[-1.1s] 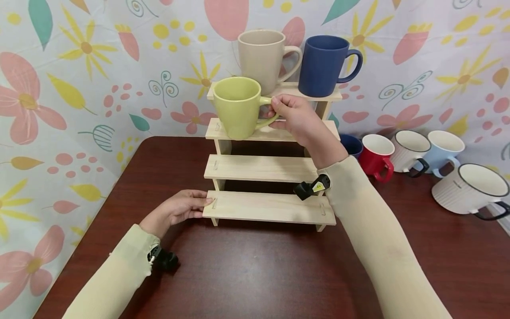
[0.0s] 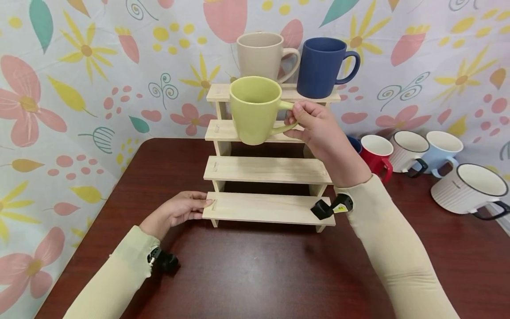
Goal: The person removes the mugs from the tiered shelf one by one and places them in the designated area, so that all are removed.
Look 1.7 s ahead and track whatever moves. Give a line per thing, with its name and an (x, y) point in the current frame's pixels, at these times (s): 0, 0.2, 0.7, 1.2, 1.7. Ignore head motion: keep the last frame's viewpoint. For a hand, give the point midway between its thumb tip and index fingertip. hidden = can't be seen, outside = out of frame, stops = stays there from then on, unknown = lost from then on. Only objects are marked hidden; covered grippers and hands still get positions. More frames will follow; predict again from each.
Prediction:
lime green mug: (255, 109) (263, 112) (292, 117) (329, 133) (362, 150)
right hand: (299, 111) (307, 114) (339, 123) (379, 146) (416, 170)

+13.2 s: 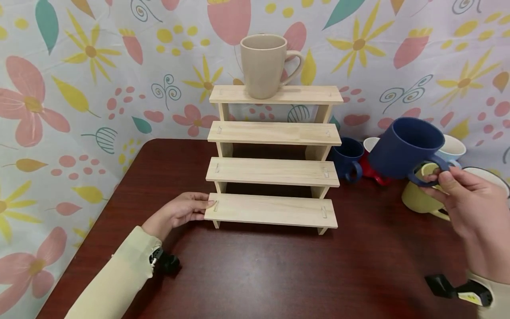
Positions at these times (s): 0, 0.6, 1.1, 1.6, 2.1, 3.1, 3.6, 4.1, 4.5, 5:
large navy blue mug: hidden (401, 177) (396, 190) (393, 196) (397, 196) (397, 192) (394, 189) stops

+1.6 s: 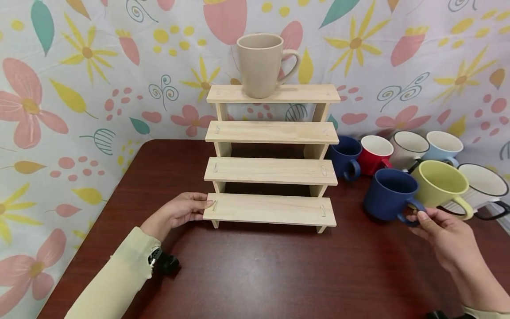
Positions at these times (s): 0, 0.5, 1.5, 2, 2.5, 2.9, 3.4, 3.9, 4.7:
right hand: (426, 214) (428, 214) (420, 213) (418, 210) (418, 207) (419, 206) (434, 191) (398, 127) (338, 78)

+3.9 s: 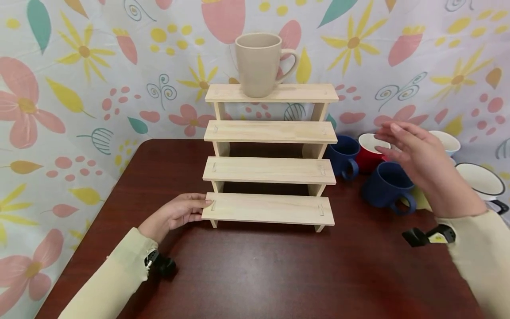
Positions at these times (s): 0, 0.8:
right hand: (396, 127) (337, 78)

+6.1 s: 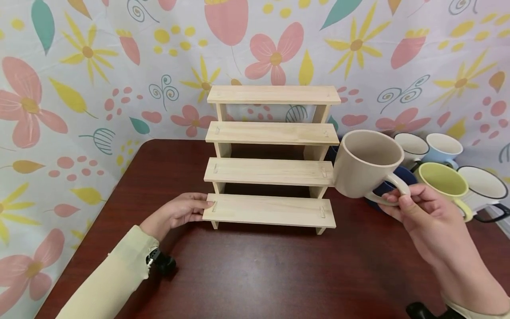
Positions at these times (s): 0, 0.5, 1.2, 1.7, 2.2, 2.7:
beige mug: (366, 164) (374, 177) (362, 192) (359, 195) (359, 192) (358, 188)
right hand: (408, 197) (412, 209) (393, 217) (389, 218) (386, 218) (384, 218)

